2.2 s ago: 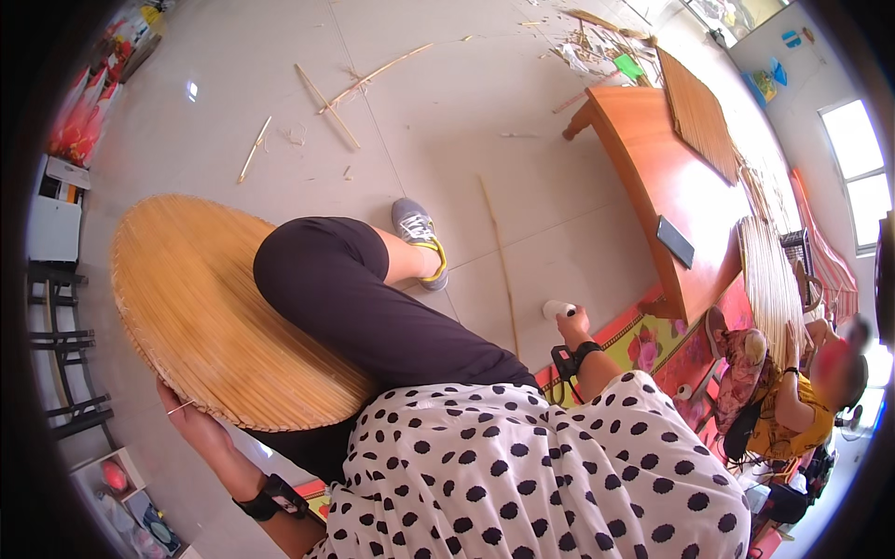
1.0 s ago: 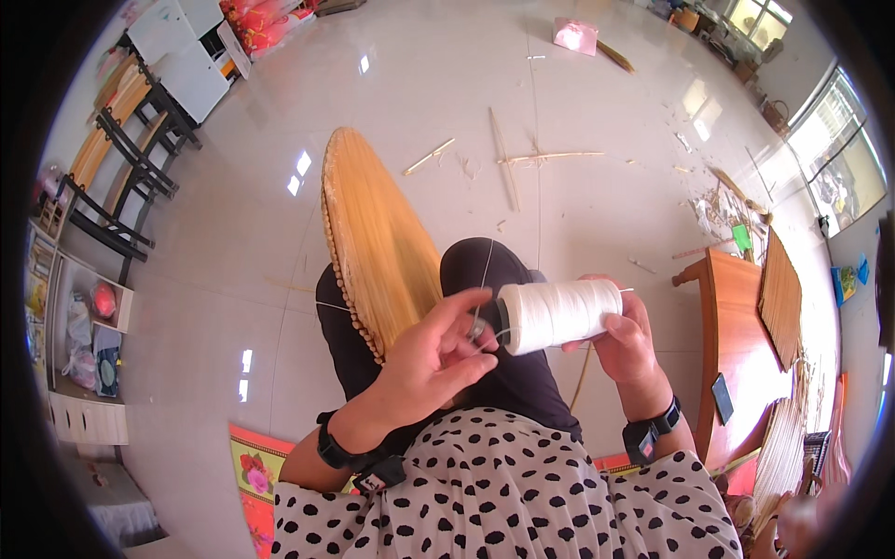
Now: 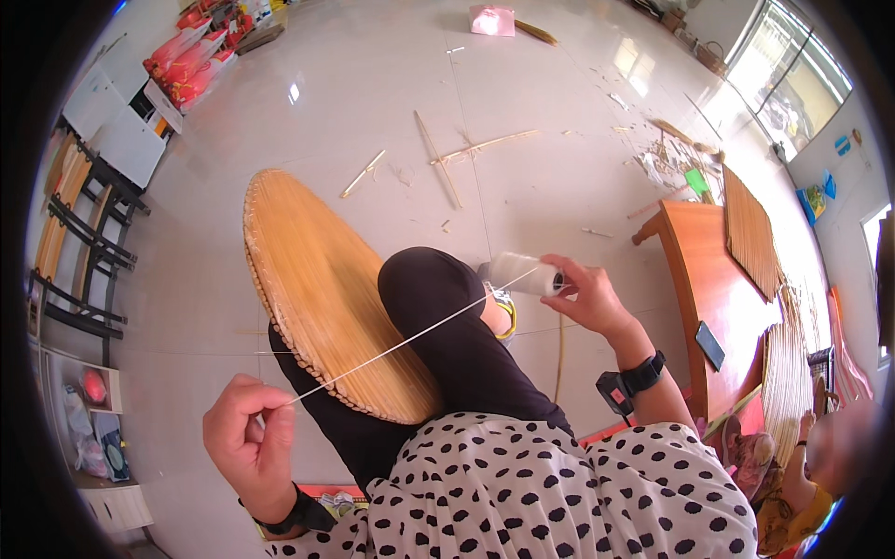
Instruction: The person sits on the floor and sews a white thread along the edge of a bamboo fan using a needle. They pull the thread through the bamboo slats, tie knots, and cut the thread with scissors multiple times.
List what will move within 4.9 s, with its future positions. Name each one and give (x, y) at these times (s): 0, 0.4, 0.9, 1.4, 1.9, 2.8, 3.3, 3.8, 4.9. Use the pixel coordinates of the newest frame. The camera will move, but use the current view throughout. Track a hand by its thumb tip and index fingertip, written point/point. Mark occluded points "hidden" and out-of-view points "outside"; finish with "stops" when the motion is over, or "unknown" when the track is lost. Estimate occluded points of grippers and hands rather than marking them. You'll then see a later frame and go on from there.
white thread spool: (526, 275) (579, 315) (590, 292) (554, 332) (545, 350) (541, 348) (550, 349) stops
length of white thread: (413, 338) (438, 342) (438, 343) (447, 368) (436, 375) (491, 388) (492, 396) (408, 412) (406, 363)
left hand: (286, 401)/(278, 403) (288, 384)/(285, 382) (275, 394)/(270, 395) (347, 402)/(342, 399) (348, 388)/(345, 384) (462, 406)/(462, 393) (428, 430)/(429, 421) (259, 453)/(246, 451) (181, 427)/(182, 420)
right hand: (547, 300)/(543, 259) (617, 307)/(581, 283) (609, 295)/(602, 287) (556, 345)/(557, 323) (545, 360)/(550, 339) (541, 351)/(540, 342) (574, 370)/(575, 370) (567, 346)/(566, 346) (564, 279)/(555, 277)

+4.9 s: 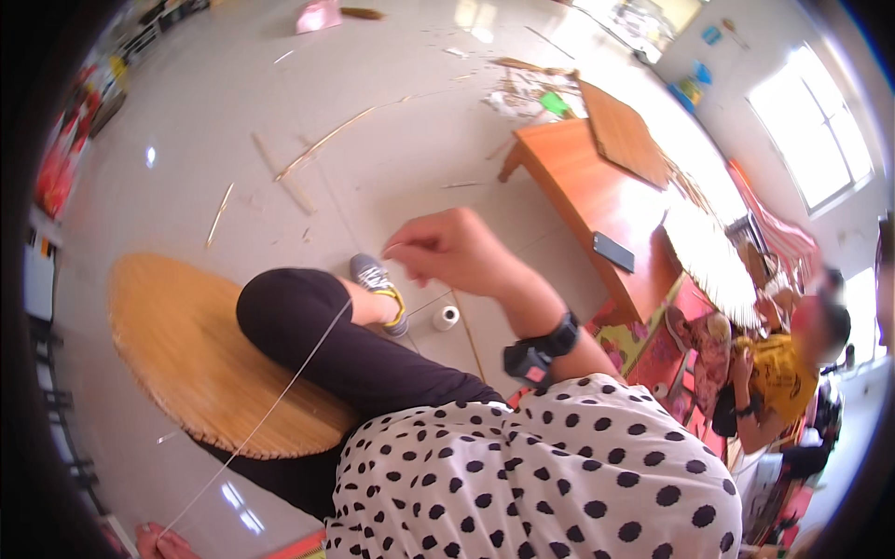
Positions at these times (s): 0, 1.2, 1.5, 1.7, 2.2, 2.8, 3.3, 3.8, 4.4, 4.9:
length of white thread: (280, 398) (318, 367) (320, 356) (313, 369) (324, 373) (320, 393) (325, 381) (303, 412) (279, 442) (274, 446)
sewing needle: hidden hidden hidden hidden hidden hidden hidden hidden (334, 350) (319, 379)
left hand: (159, 538)/(157, 532) (149, 493)/(131, 479) (165, 461)/(140, 438) (172, 448)/(147, 431) (184, 490)/(171, 482) (169, 514)/(169, 511) (189, 511)/(187, 510) (206, 514)/(194, 514) (233, 508)/(220, 512) (239, 504)/(223, 503)
right hand: (396, 252)/(389, 253) (449, 348)/(450, 337) (463, 371)/(462, 367) (480, 390)/(478, 393) (450, 332)/(451, 323) (445, 318)/(446, 319) (431, 288)/(426, 291) (373, 313)/(363, 312) (330, 326)/(313, 331) (313, 331)/(296, 332)

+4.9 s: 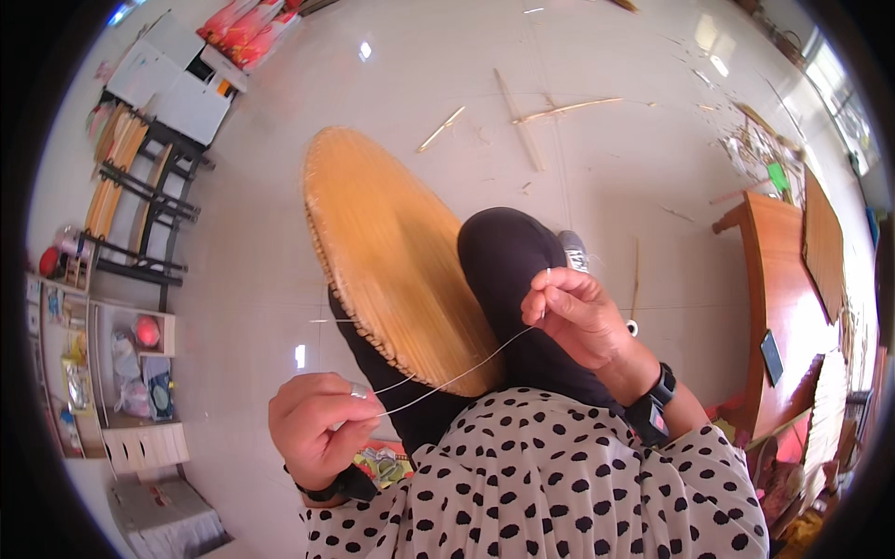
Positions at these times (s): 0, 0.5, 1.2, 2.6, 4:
length of white thread: (459, 377) (441, 383) (442, 348) (490, 344) (472, 328)
sewing needle: (535, 337) (505, 353) (481, 357) hidden (463, 302)
left hand: (377, 409)/(367, 405) (393, 402)/(382, 400) (404, 374)/(403, 367) (381, 348)/(375, 320) (457, 320)/(453, 316)
right hand: (552, 292)/(536, 283) (496, 336)/(487, 336) (491, 341)/(478, 339) (515, 265)/(506, 260) (469, 303)/(473, 301)

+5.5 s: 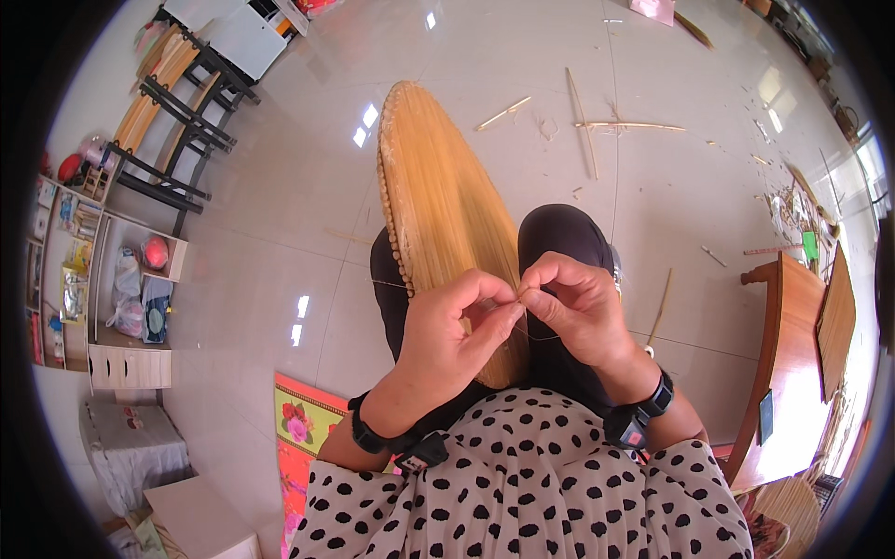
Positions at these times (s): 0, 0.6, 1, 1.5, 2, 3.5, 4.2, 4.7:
length of white thread: (534, 334) (515, 295) (517, 314) (529, 280) (538, 335) stops
sewing needle: (519, 296) (516, 285) (514, 278) (527, 276) (526, 280) hidden (525, 283) (523, 300)
left hand: (514, 310)/(506, 303) (505, 291)/(503, 291) (505, 280)/(497, 279) (517, 282)/(508, 285) (516, 284)/(508, 286) (517, 289)/(511, 286) (513, 293)/(509, 292) (520, 307)/(517, 309)
right hand: (522, 294)/(521, 290) (513, 309)/(504, 301) (519, 295)/(511, 286) (525, 294)/(522, 285) (524, 298)/(521, 289) (521, 302)/(511, 295) (528, 296)/(525, 282) (527, 306)/(528, 296)

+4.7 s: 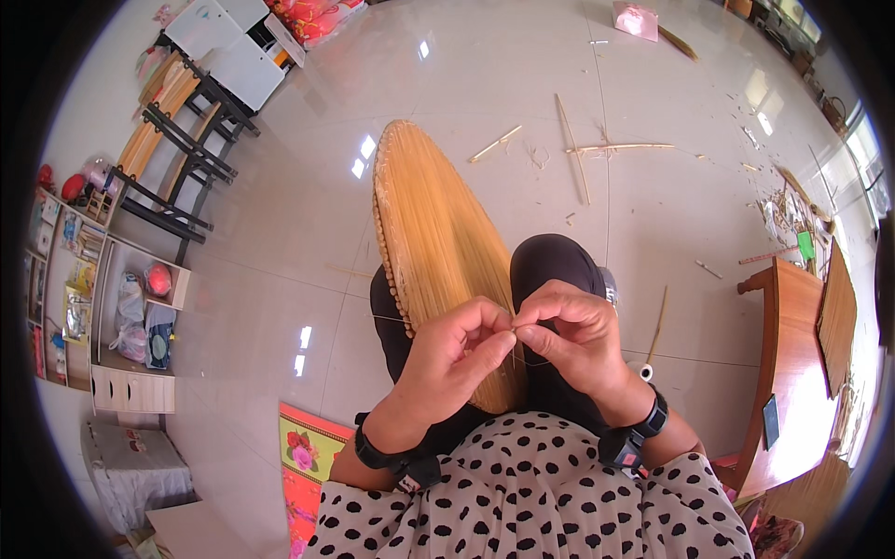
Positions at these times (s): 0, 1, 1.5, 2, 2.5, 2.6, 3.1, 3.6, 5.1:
length of white thread: (529, 362) (527, 363) (528, 364) (532, 362) (504, 332) (526, 360) (513, 350) (486, 324) (448, 368)
sewing needle: (513, 328) (515, 329) (518, 323) (518, 321) (516, 328) (510, 319) (433, 299) (529, 334) hidden
left hand: (510, 335)/(507, 338) (512, 338)/(508, 339) (507, 339)/(507, 341) (513, 340)/(511, 321) (512, 344)/(513, 336) (488, 333)/(477, 324) (451, 310)/(448, 309) (447, 305)/(457, 304) (176, 358)/(181, 348)
right hand: (517, 334)/(517, 325) (516, 329)/(518, 322) (529, 323)/(518, 303) (535, 302)/(522, 316) (524, 311)/(515, 324) (538, 297)/(529, 307) (577, 283)/(574, 257) (553, 333)/(545, 354) (752, 309)/(743, 316)

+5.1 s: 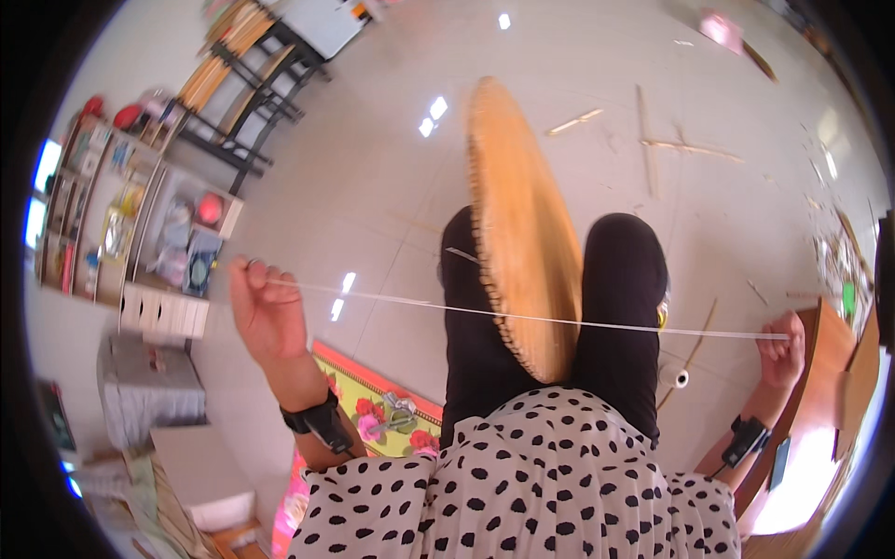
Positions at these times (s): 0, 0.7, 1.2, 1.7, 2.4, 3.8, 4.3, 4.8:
length of white thread: (524, 317) (497, 348) (493, 341) (539, 350) (495, 345) (562, 320) (525, 341) (553, 342)
green-handled scissors: (393, 416) (393, 416) (393, 416) (393, 416) hidden (397, 425) (410, 414) (283, 329)
left hand: (226, 273)/(233, 264) (304, 289)/(312, 289) (373, 265)/(383, 267) (362, 261)/(365, 254) (636, 379)/(667, 324) (423, 429)/(424, 436) (428, 424)/(418, 418) (310, 325)/(306, 313)
right hand: (797, 333)/(787, 340) (797, 347)/(787, 350) (800, 351)/(788, 354) (777, 368)/(765, 374) (683, 358)/(682, 363) (714, 278)/(723, 289) (676, 302)/(681, 314) (673, 277)/(666, 296)

